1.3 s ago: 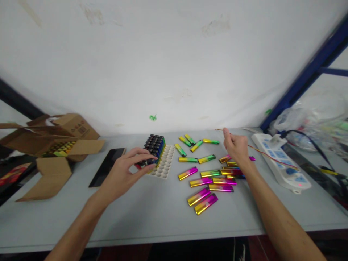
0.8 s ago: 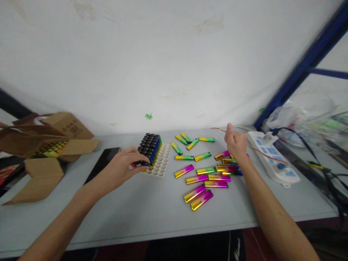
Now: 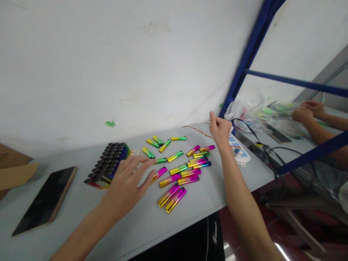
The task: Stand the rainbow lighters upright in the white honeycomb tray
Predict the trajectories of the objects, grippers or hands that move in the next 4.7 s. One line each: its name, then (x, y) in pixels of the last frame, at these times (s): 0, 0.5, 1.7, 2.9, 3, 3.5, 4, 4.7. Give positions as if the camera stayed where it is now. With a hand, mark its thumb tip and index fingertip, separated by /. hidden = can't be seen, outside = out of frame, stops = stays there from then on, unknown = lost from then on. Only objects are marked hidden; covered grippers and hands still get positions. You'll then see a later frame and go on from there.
blue-gold lighter: (197, 162) hidden hidden (151, 162) (147, 162) (142, 165) (140, 165) (86, 192)
left hand: (151, 172)/(156, 163) (200, 163)/(200, 161) (198, 159)/(200, 158) (157, 162)/(158, 161) (155, 160)/(157, 160) (148, 159)/(143, 176) (147, 157)/(144, 173) (86, 181)/(95, 186)
right hand: (211, 113)/(212, 129) (202, 117)/(204, 126) (202, 118)/(202, 131) (192, 123)/(195, 136) (191, 123)/(194, 137) (189, 125)/(192, 139) (187, 126)/(191, 140) (186, 127)/(190, 140)

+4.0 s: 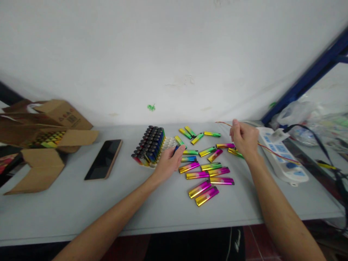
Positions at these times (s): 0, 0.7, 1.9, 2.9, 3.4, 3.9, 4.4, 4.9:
blue-gold lighter: (176, 151) (135, 165) (165, 159) hidden hidden hidden hidden hidden
green-gold lighter: hidden hidden hidden (166, 138) (161, 136) (171, 133) (186, 147) (186, 147)
left hand: (185, 145)/(179, 159) (137, 155)/(141, 160) (173, 157)/(174, 155) (187, 163)/(188, 158) (166, 130)/(162, 131) (178, 125)/(171, 129) (196, 145)/(195, 142) (192, 158)/(190, 157)

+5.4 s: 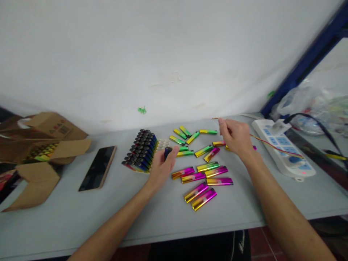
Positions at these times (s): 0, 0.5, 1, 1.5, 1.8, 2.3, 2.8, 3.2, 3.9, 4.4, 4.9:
blue-gold lighter: (167, 153) (165, 154) (158, 147) (154, 126) (157, 121) (155, 136) stops
green-gold lighter: (182, 149) (182, 149) (182, 149) (182, 149) (182, 149) (182, 149) (182, 149) (182, 149) (180, 140) (173, 150) (173, 153)
left hand: (178, 146)/(169, 162) (175, 149)/(169, 163) (166, 131)/(163, 142) (162, 118)/(158, 120) (160, 119)/(157, 118) (160, 132)/(157, 132) (160, 133)/(157, 135) (168, 137)/(168, 137) (184, 144)/(182, 141) (181, 145)/(175, 161) (181, 149)/(175, 162)
right hand: (219, 121)/(222, 136) (217, 123)/(221, 136) (218, 122)/(222, 136) (218, 121)/(223, 135) (218, 122)/(223, 135) (218, 121)/(224, 135) (219, 121)/(224, 135) (220, 119)/(224, 133) (218, 121)/(227, 139) (204, 131)/(209, 131) (205, 131)/(206, 131)

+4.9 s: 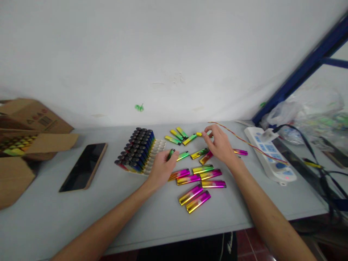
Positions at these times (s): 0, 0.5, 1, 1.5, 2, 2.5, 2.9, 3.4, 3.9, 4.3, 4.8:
green-gold lighter: (171, 154) (156, 135) (157, 131) (155, 135) stops
green-gold lighter: (182, 156) (182, 156) (182, 156) (182, 156) (182, 156) (181, 154) (177, 150) (171, 155) (171, 153) (156, 135) (157, 139)
left hand: (178, 151)/(171, 163) (169, 128)/(162, 134) (162, 131)/(160, 130) (158, 134)/(159, 135) (170, 139)/(170, 132) (185, 157)/(185, 154) (185, 150)/(180, 149) (175, 147)/(171, 162) (176, 140)/(176, 150) (165, 137)/(163, 135) (156, 138)/(156, 139)
right hand: (203, 134)/(204, 134) (206, 131)/(214, 145) (204, 133)/(205, 134) (203, 134)/(203, 135) (204, 132)/(208, 142) (210, 128)/(216, 145) (212, 128)/(218, 145) (206, 131)/(208, 135) (206, 131)/(211, 142) (209, 128)/(216, 145) (209, 128)/(212, 137)

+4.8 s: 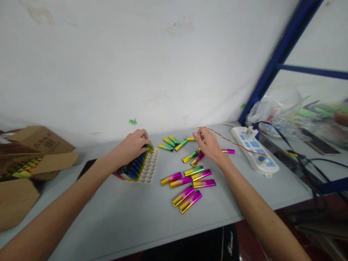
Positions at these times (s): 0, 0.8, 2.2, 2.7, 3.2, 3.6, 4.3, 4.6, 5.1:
green-gold lighter: (166, 148) (166, 148) (161, 162) (161, 162) (149, 152) (147, 149) (147, 151) (148, 150) hidden
left hand: (149, 147)/(150, 148) (150, 147)/(154, 147) (163, 152)/(161, 169) (165, 155)/(163, 168) (154, 141)/(157, 146) (150, 148)/(151, 147) (148, 151)/(149, 151) (148, 150)/(150, 149) (167, 141)/(171, 138)
right hand: (194, 133)/(198, 140) (195, 134)/(196, 138) (195, 132)/(205, 146) (194, 133)/(205, 146) (195, 133)/(203, 146) (193, 134)/(198, 143) (194, 133)/(203, 147) (193, 134)/(202, 147) (201, 128)/(206, 142)

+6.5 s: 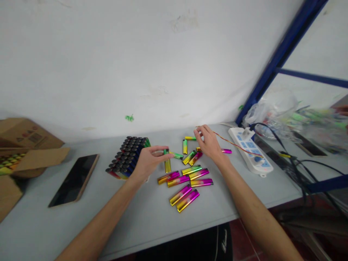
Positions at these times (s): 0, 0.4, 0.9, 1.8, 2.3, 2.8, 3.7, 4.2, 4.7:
green-gold lighter: (167, 162) (161, 159) (160, 161) (141, 144) (142, 148) (143, 151) stops
left hand: (175, 156)/(170, 149) (168, 151)/(169, 151) (166, 158)/(160, 169) (151, 139)/(150, 144) (145, 150)/(146, 150) (144, 152)/(144, 154) (120, 148)/(125, 144) (124, 150)/(126, 154) (131, 146)/(132, 136)
right hand: (195, 131)/(195, 135) (190, 134)/(201, 145) (191, 133)/(201, 148) (191, 133)/(198, 146) (188, 138)/(187, 133) (188, 138)/(187, 135) (153, 179)/(149, 168) (152, 179)/(149, 168) (167, 153)/(165, 150)

